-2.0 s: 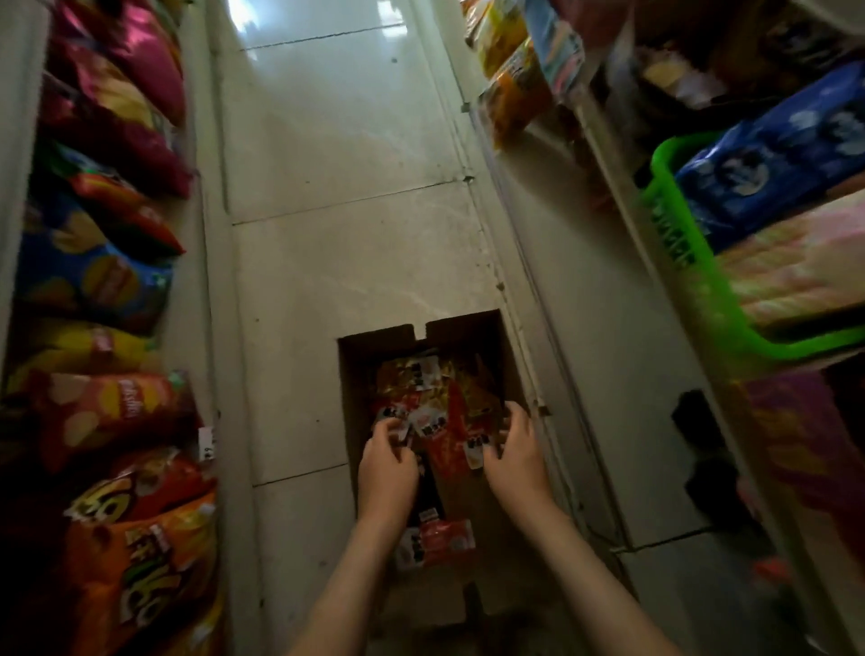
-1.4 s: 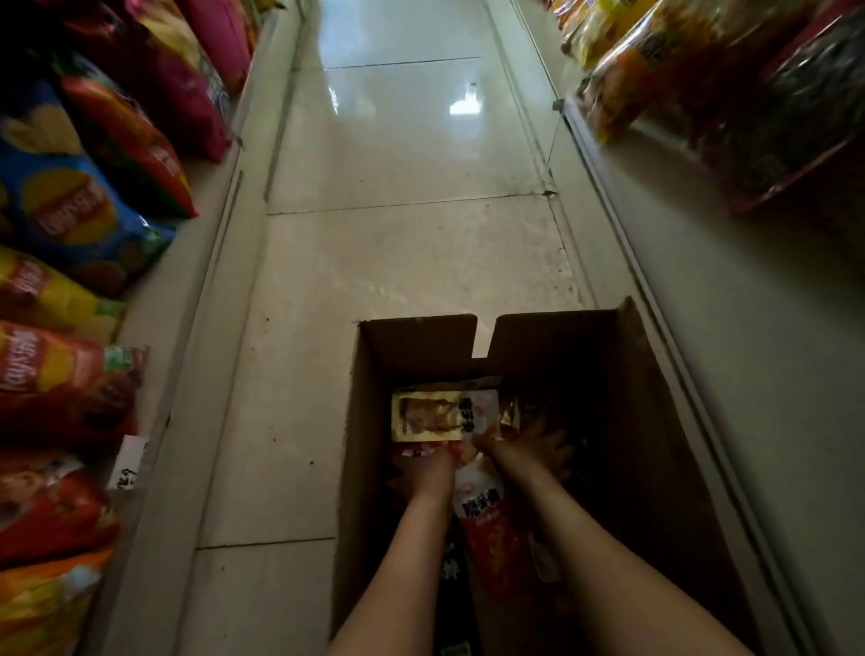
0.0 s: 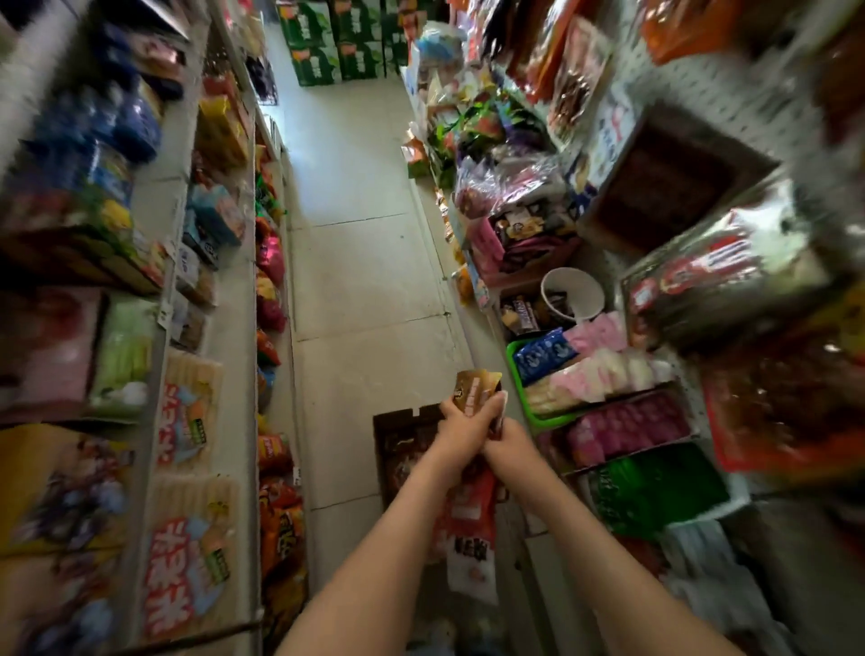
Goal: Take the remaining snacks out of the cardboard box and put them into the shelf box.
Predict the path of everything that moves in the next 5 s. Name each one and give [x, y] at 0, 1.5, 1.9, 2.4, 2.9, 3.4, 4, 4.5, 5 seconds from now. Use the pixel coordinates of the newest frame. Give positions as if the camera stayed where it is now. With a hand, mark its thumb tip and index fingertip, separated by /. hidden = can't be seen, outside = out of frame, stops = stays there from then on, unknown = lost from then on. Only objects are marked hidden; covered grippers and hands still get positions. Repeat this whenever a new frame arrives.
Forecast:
gold snack packet: [476, 391] outside [821, 648] outside outside outside outside outside outside
small stack of gold snack packets: hidden hidden hidden hidden outside [650, 621] [651, 638] [641, 652] outside
red and white konjac snack packet: [470, 541] outside outside outside outside outside stops
left hand: [509, 389]/[461, 402] outside outside outside outside outside outside outside outside
right hand: [463, 433]/[454, 415] outside [814, 634]/[854, 600] outside outside outside outside outside outside

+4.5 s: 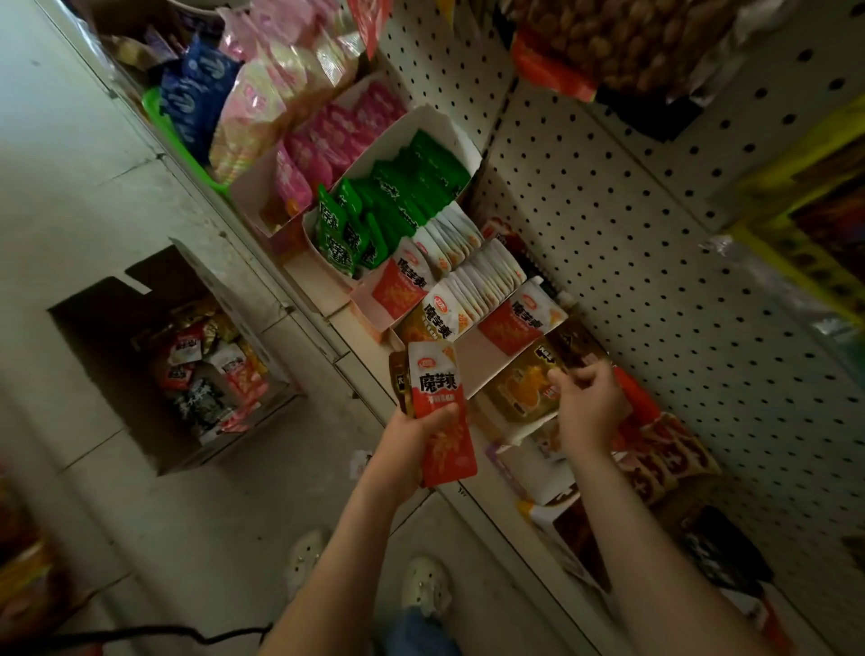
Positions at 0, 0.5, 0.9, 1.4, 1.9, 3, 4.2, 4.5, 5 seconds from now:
gold snack packet: [530, 383] [534, 378] [511, 391] [511, 391] [511, 391] [511, 391] hidden hidden hidden
red and white konjac snack packet: [441, 411] [456, 419] [481, 414] [513, 329] [517, 323] stops
small stack of gold snack packets: [400, 379] [411, 393] [439, 395] [410, 368] [390, 375] [430, 392] [533, 381] [536, 372] [542, 370]
left hand: [461, 410]/[448, 392] [460, 412]/[456, 401] [474, 409]/[472, 393] [420, 366]/[426, 354] [403, 375]/[406, 357] [403, 391]/[407, 401] [493, 399]/[511, 396] [506, 394]/[516, 383] [564, 400]/[531, 366]
right hand: [553, 372]/[567, 377] [573, 380]/[592, 345] [475, 386]/[491, 344] [525, 308]/[547, 304] [539, 321]/[561, 295] [436, 392]/[446, 355] [546, 388]/[546, 363] [563, 381]/[563, 360] [556, 375]/[572, 350]

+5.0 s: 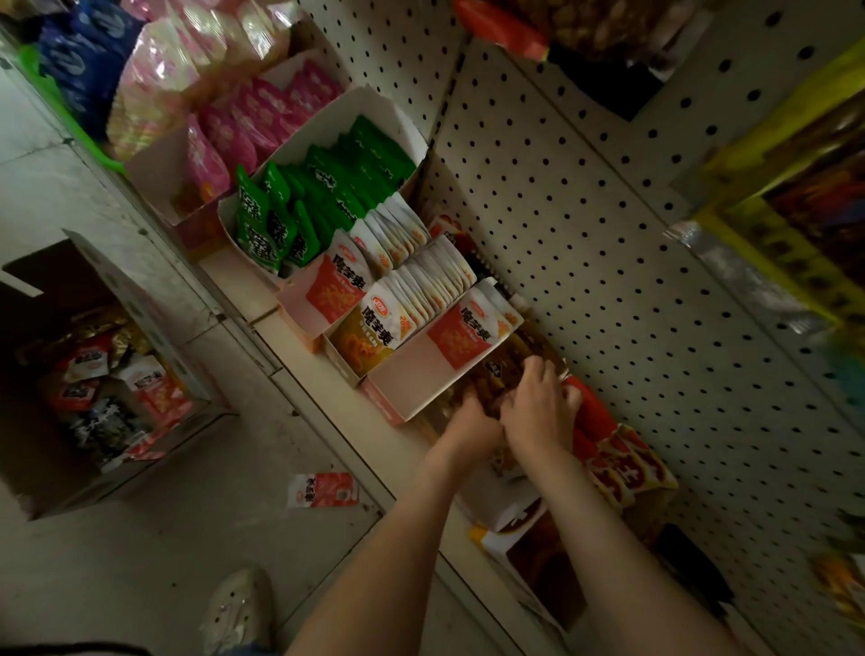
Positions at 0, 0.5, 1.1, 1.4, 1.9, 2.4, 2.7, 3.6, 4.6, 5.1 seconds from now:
small stack of gold snack packets: [495, 380] [489, 382] [493, 379] [455, 405] [455, 405] [455, 405] [455, 405] [455, 405] [455, 405] hidden
red and white konjac snack packet: [323, 490] [323, 490] [323, 490] [323, 490] [314, 481] [253, 493] [160, 473] [392, 379] [454, 331] [394, 343]
left hand: [518, 413]/[483, 376] [498, 424]/[478, 371] [500, 412]/[487, 380] [369, 440]/[390, 420] [231, 483]/[237, 474] [218, 493]/[226, 483] [104, 449]/[185, 465] [311, 406]/[307, 392] [368, 366]/[378, 354] [8, 401]/[23, 389]
right hand: [510, 386]/[526, 358] [505, 391]/[525, 352] [511, 401]/[535, 347] [381, 426]/[389, 389] [286, 486]/[298, 461] [241, 491]/[259, 478] [177, 455]/[173, 434] [434, 339]/[431, 353] [477, 342]/[482, 297] [146, 373]/[140, 331]

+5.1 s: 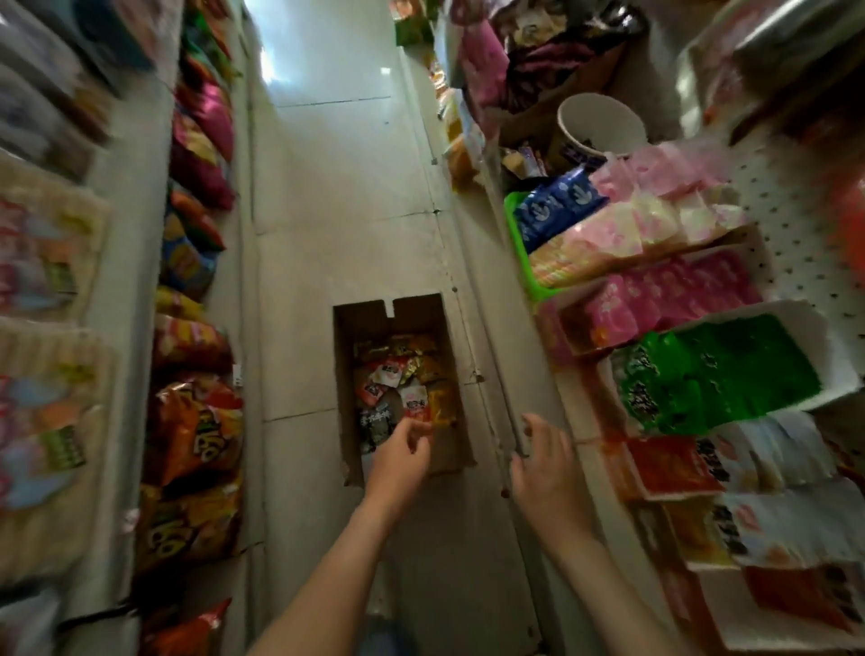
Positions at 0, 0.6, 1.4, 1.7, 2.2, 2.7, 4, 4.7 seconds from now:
stack of red and white konjac snack packets: [415, 404] [415, 414] [383, 415] [381, 407] [390, 399] [382, 385] [371, 360] [329, 324]
small red and clear snack packet: [388, 372] [388, 372] [388, 372] [388, 372] [388, 372] [388, 372] hidden [366, 364]
left hand: [426, 433]/[433, 428] [386, 408]/[383, 390] [377, 405]/[375, 407] [377, 403]/[375, 408] [378, 397]/[365, 396] [365, 370]/[367, 377] [354, 344]/[355, 347] [335, 337]/[335, 337]
right hand: [516, 463]/[522, 427] [407, 415]/[419, 404] [392, 438]/[398, 433] [399, 465]/[395, 448] [412, 401]/[411, 399] [383, 396]/[377, 394] [381, 344]/[370, 337] [366, 373]/[365, 350]

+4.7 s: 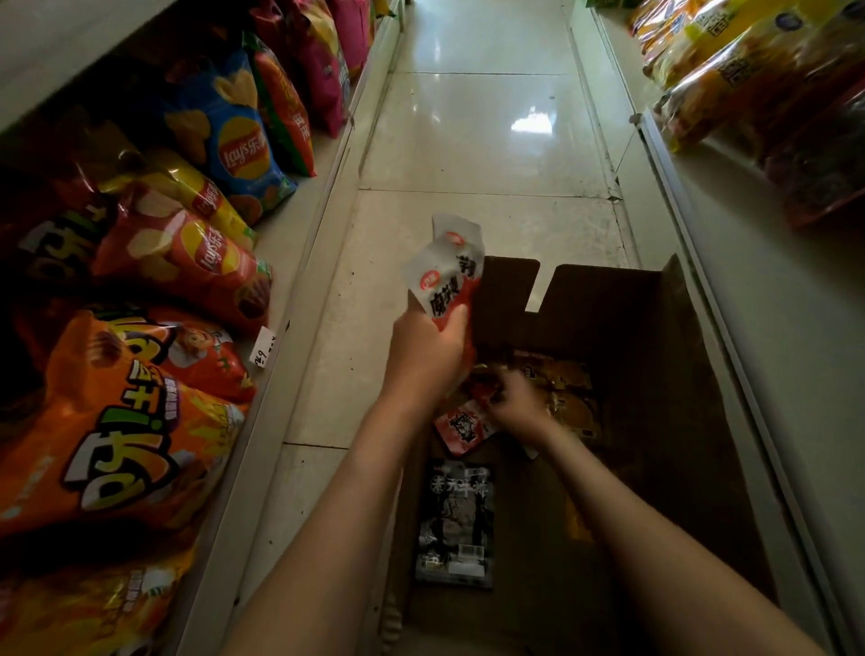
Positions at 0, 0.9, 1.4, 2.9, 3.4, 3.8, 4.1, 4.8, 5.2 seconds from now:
stack of red and white konjac snack packets: [447, 287] [449, 294] [446, 337] hidden hidden hidden hidden hidden hidden
small red and clear snack packet: [484, 388] [539, 336] [516, 381] hidden hidden hidden [551, 470] stops
left hand: [458, 307]/[459, 306] [458, 324]/[434, 292] [465, 331]/[451, 316] unknown
right hand: [480, 406]/[484, 366] [544, 345]/[528, 347] [523, 365]/[509, 384] unknown

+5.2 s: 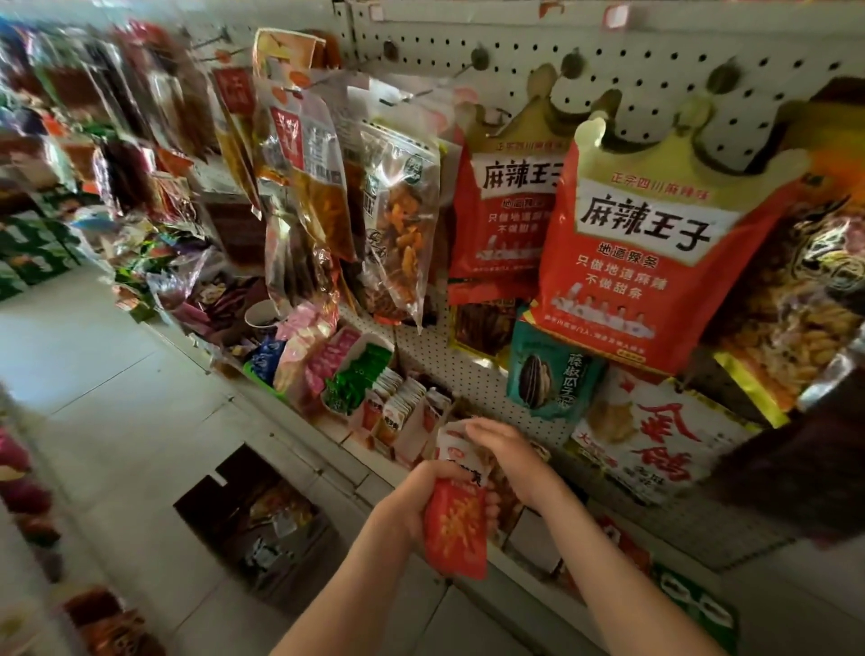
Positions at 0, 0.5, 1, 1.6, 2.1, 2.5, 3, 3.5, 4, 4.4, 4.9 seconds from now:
stack of red and white konjac snack packets: [458, 507] [464, 486] [427, 431] [422, 414] [338, 437] [333, 418] [407, 415] [412, 415] [399, 405] [380, 416] hidden
left hand: [479, 488]/[490, 505] [473, 461]/[475, 471] [434, 400]/[444, 401] [441, 411]/[443, 402] [359, 441]/[366, 445] [347, 423]/[348, 416] [388, 439]/[394, 430] [420, 445]/[425, 426] [388, 431]/[396, 422] [281, 481]/[281, 473] [238, 538]/[227, 538]
right hand: [463, 427]/[448, 429] [452, 423]/[438, 439] [449, 423]/[427, 445] [432, 397]/[416, 410] [350, 426]/[351, 407] [359, 414]/[353, 410] [423, 407]/[432, 406] [427, 414]/[429, 403] [412, 426]/[408, 397] [285, 481]/[280, 460] [268, 515]/[279, 496]

